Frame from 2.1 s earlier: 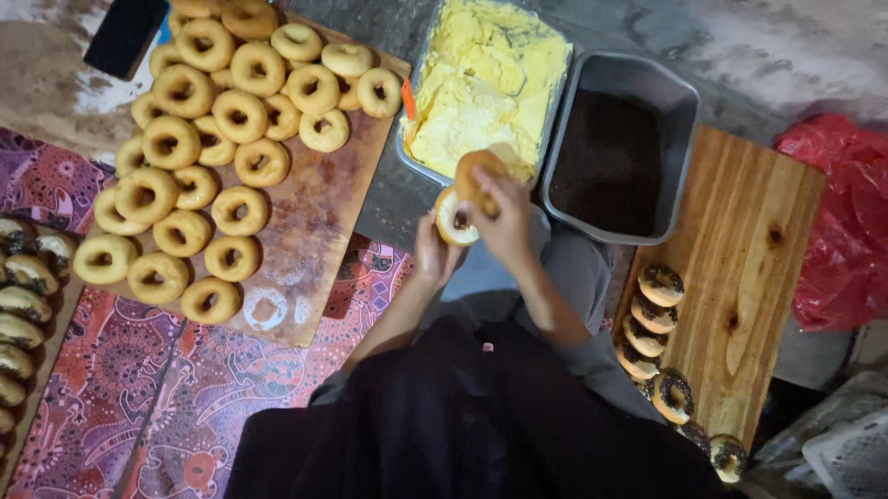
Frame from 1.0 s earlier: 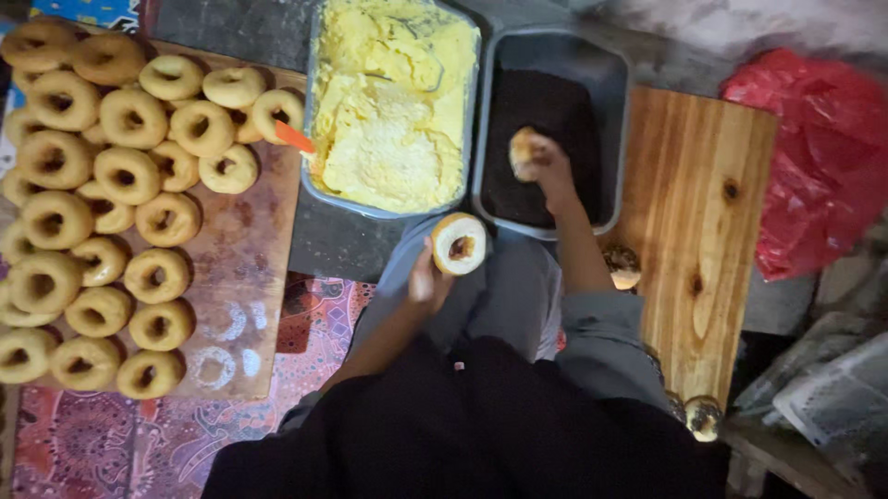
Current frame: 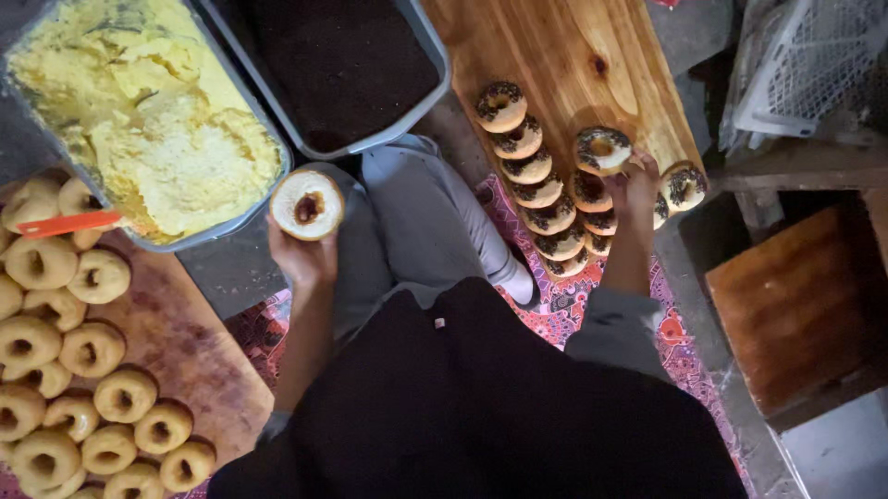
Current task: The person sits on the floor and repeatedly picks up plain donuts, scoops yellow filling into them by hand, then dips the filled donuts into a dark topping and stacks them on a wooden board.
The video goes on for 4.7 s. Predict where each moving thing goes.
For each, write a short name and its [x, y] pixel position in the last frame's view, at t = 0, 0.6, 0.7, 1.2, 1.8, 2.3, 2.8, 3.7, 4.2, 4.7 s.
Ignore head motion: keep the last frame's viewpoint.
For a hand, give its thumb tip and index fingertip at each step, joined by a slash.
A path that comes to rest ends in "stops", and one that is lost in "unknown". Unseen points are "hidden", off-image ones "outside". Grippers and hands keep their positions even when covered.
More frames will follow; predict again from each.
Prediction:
ring donut: [602, 150] [585, 165] stops
ring donut: [307, 205] [355, 217] [386, 220] [338, 65] [450, 85] [579, 127] [568, 138] stops
ring donut: [162, 428] [162, 428] [162, 428] [162, 428] [162, 428] [162, 428] [162, 428] [162, 428] [162, 428] [309, 216]
ring donut: [187, 466] [187, 466] [187, 466] [187, 466] [187, 466] [187, 466] [187, 466] [187, 466] [143, 417] [267, 285]
left hand: [269, 215]/[291, 185] [310, 213]/[338, 194] [336, 204]/[353, 193] [328, 204]/[358, 191] [329, 201]/[360, 190] [326, 204]/[356, 192] [329, 206]/[360, 195] [112, 465]/outside [115, 442]/[113, 479] [223, 312]/[210, 302]
right hand: [623, 163]/[633, 146] [533, 170]/[527, 159] [478, 182]/[451, 175] [322, 63]/[320, 44] [461, 61]/[440, 56] [601, 116]/[606, 102] [604, 119]/[608, 119] [341, 179]/[329, 172] [331, 188]/[323, 183] [248, 283]/[235, 243]

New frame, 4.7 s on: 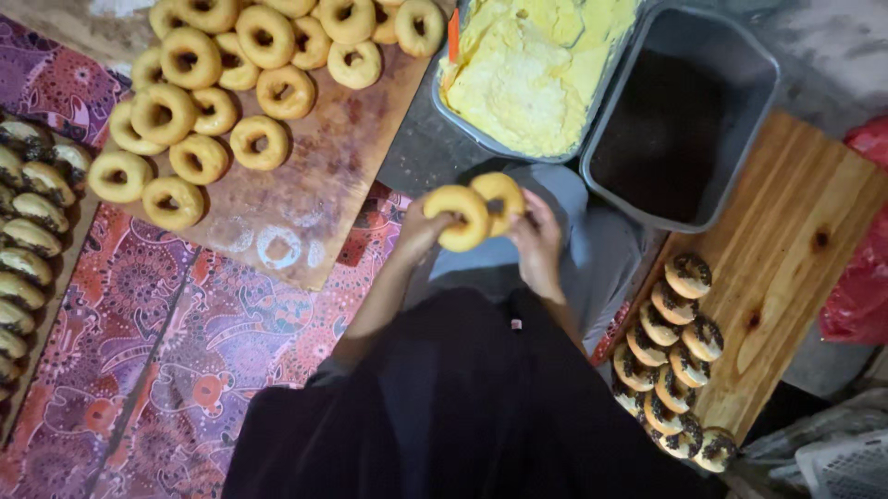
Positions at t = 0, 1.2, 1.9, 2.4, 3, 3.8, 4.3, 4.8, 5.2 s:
ring donut: [497, 202] [483, 163] [506, 154] [523, 190] [524, 131] [546, 181] [661, 155] [756, 304] [738, 326]
ring donut: [455, 218] [467, 177] [480, 184] [505, 188] [479, 186] [527, 188] [573, 220] [570, 210] [580, 212]
left hand: [447, 210]/[445, 194] [436, 154]/[473, 145] [451, 158]/[489, 153] [492, 189]/[502, 166] [442, 168]/[481, 160] [502, 168]/[533, 165] [550, 194]/[581, 206] [550, 182]/[583, 195] [559, 182]/[593, 195]
right hand: [515, 219]/[529, 188] [492, 174]/[489, 151] [507, 179]/[509, 146] [537, 195]/[533, 176] [505, 153]/[512, 128] [563, 215]/[569, 168] [663, 169]/[666, 151] [763, 329]/[774, 312] [751, 340]/[766, 336]

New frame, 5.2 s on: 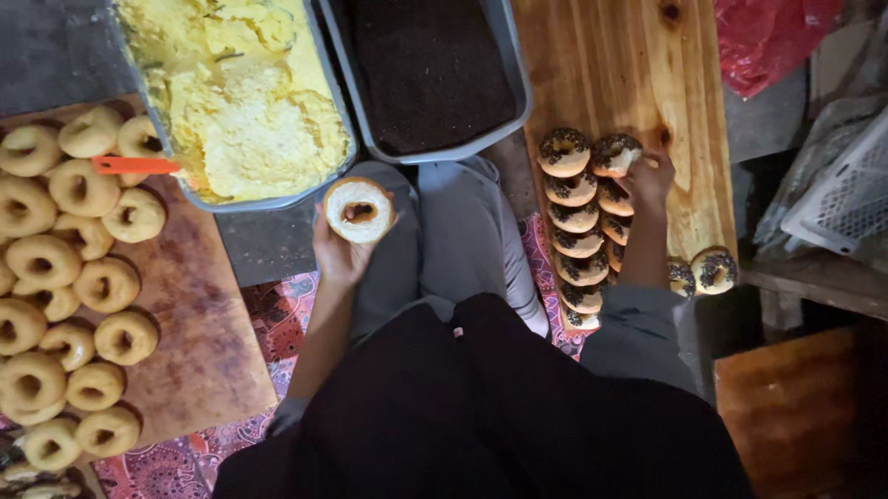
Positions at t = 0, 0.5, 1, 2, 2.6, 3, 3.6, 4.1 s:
ring donut: [358, 211] [426, 235] [405, 91] [627, 115] [592, 122] stops
left hand: [313, 205]/[358, 185] [396, 202]/[414, 198] [375, 198]/[405, 190] [375, 194]/[405, 187] [366, 196]/[393, 185] [371, 197]/[395, 186] [366, 196]/[391, 184] [372, 204]/[394, 186]
right hand: [633, 161]/[644, 146] [458, 191]/[443, 187] [396, 89]/[390, 73] [651, 108]/[665, 97] [595, 157]/[635, 106] [587, 172]/[637, 117] [580, 143]/[624, 94] [425, 242]/[428, 215]

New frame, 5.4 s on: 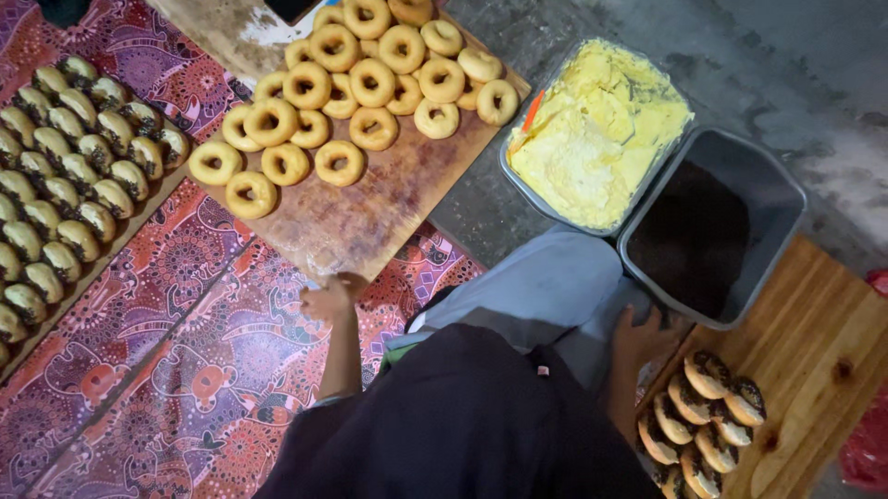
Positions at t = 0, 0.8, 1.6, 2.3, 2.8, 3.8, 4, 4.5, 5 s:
pale ring donut: [479, 64] [480, 68] [407, 192] [556, 270] [508, 258] [464, 257] [452, 244] [449, 235] [459, 235]
pale ring donut: [497, 101] [504, 104] [429, 158] [528, 235] [494, 264] [488, 252] [476, 240] [472, 235] [483, 238]
plain ring donut: [441, 79] [441, 79] [384, 143] [411, 130] stops
orange-handled spatula: [531, 112] [531, 112] [531, 112] [531, 112] [531, 112] [585, 124] [629, 131] [666, 218] [618, 271]
left hand: [327, 268]/[299, 285] [504, 97]/[485, 55] [416, 170]/[426, 155] [537, 268]/[531, 229] [489, 227]/[514, 229] [456, 242]/[462, 239] [442, 233]/[450, 232] [442, 225]/[453, 219] [455, 222]/[465, 219]
right hand: [627, 303]/[659, 301] [618, 302]/[654, 295] [618, 304]/[653, 295] [566, 272]/[574, 253] [508, 283]/[519, 249] [568, 132]/[572, 132] [652, 138]/[648, 138] [669, 222]/[668, 214] [617, 278]/[621, 271]

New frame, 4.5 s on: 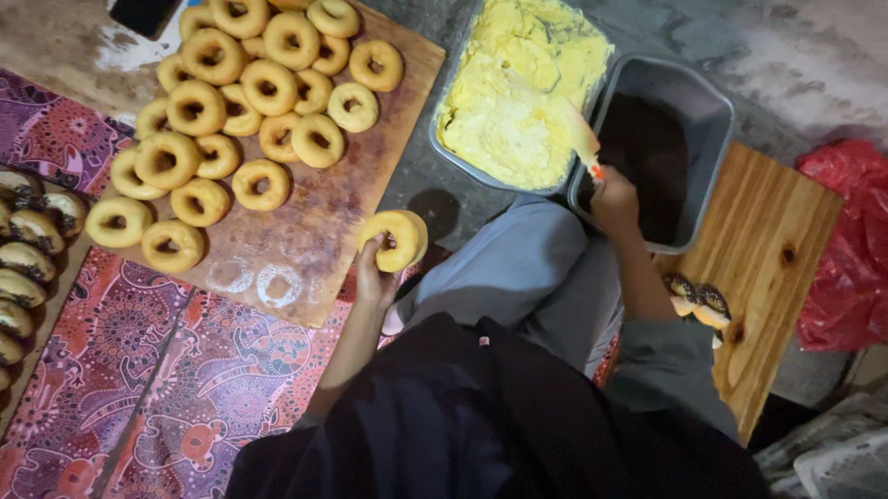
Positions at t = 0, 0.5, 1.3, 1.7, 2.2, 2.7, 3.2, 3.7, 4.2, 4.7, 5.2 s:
pale ring donut: [390, 240] [402, 235] [370, 236] [366, 236] [374, 233] [373, 234] [344, 240] [357, 239] [410, 235] [434, 243] [448, 164]
pale ring donut: [413, 234] [428, 233] [397, 232] [391, 230] [401, 231] [400, 230] [372, 237] [384, 235] [420, 234] [460, 233] [605, 261]
orange-handled spatula: [595, 172] [564, 234] [479, 220] [518, 202] [536, 200] [492, 178] [551, 176] [488, 142] [468, 112] [448, 82] [448, 82]
left hand: [379, 235]/[389, 225] [392, 229]/[402, 221] [359, 232]/[368, 221] [352, 233]/[361, 221] [360, 229]/[371, 219] [362, 232]/[371, 220] [332, 237]/[344, 220] [345, 235]/[353, 223] [398, 233]/[400, 225] [416, 221]/[427, 215] [464, 182]/[445, 173]
right hand: [599, 176]/[597, 167] [564, 242]/[566, 234] [476, 220]/[471, 219] [520, 196]/[508, 196] [540, 217]/[537, 188] [494, 198]/[495, 167] [544, 197]/[551, 166] [494, 151]/[496, 149] [414, 75]/[420, 24] [470, 252]/[473, 225] [618, 274]/[627, 259]

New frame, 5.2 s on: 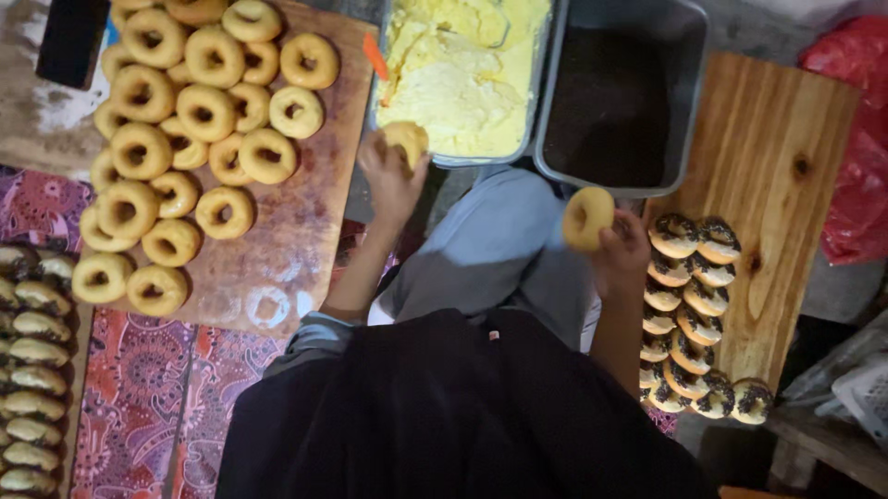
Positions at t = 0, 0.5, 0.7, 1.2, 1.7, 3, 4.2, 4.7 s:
pale ring donut: [402, 144] [499, 164] [523, 155] [418, 172] [406, 170] [480, 212] [514, 222] [510, 214]
pale ring donut: [588, 219] [633, 232] [623, 226] [474, 68] [423, 128] [511, 207] [596, 149] [720, 213]
left hand: [424, 160]/[401, 155] [513, 190]/[501, 172] [526, 178]/[518, 163] [378, 169]/[409, 153] [372, 169]/[398, 155] [461, 206]/[485, 192] [487, 210]/[508, 207] [484, 200]/[509, 197]
right hand: [604, 231]/[613, 213] [649, 244]/[659, 226] [638, 243]/[647, 221] [463, 102]/[465, 78] [424, 165]/[411, 133] [515, 236]/[513, 217] [597, 166]/[597, 143] [738, 234]/[738, 216]

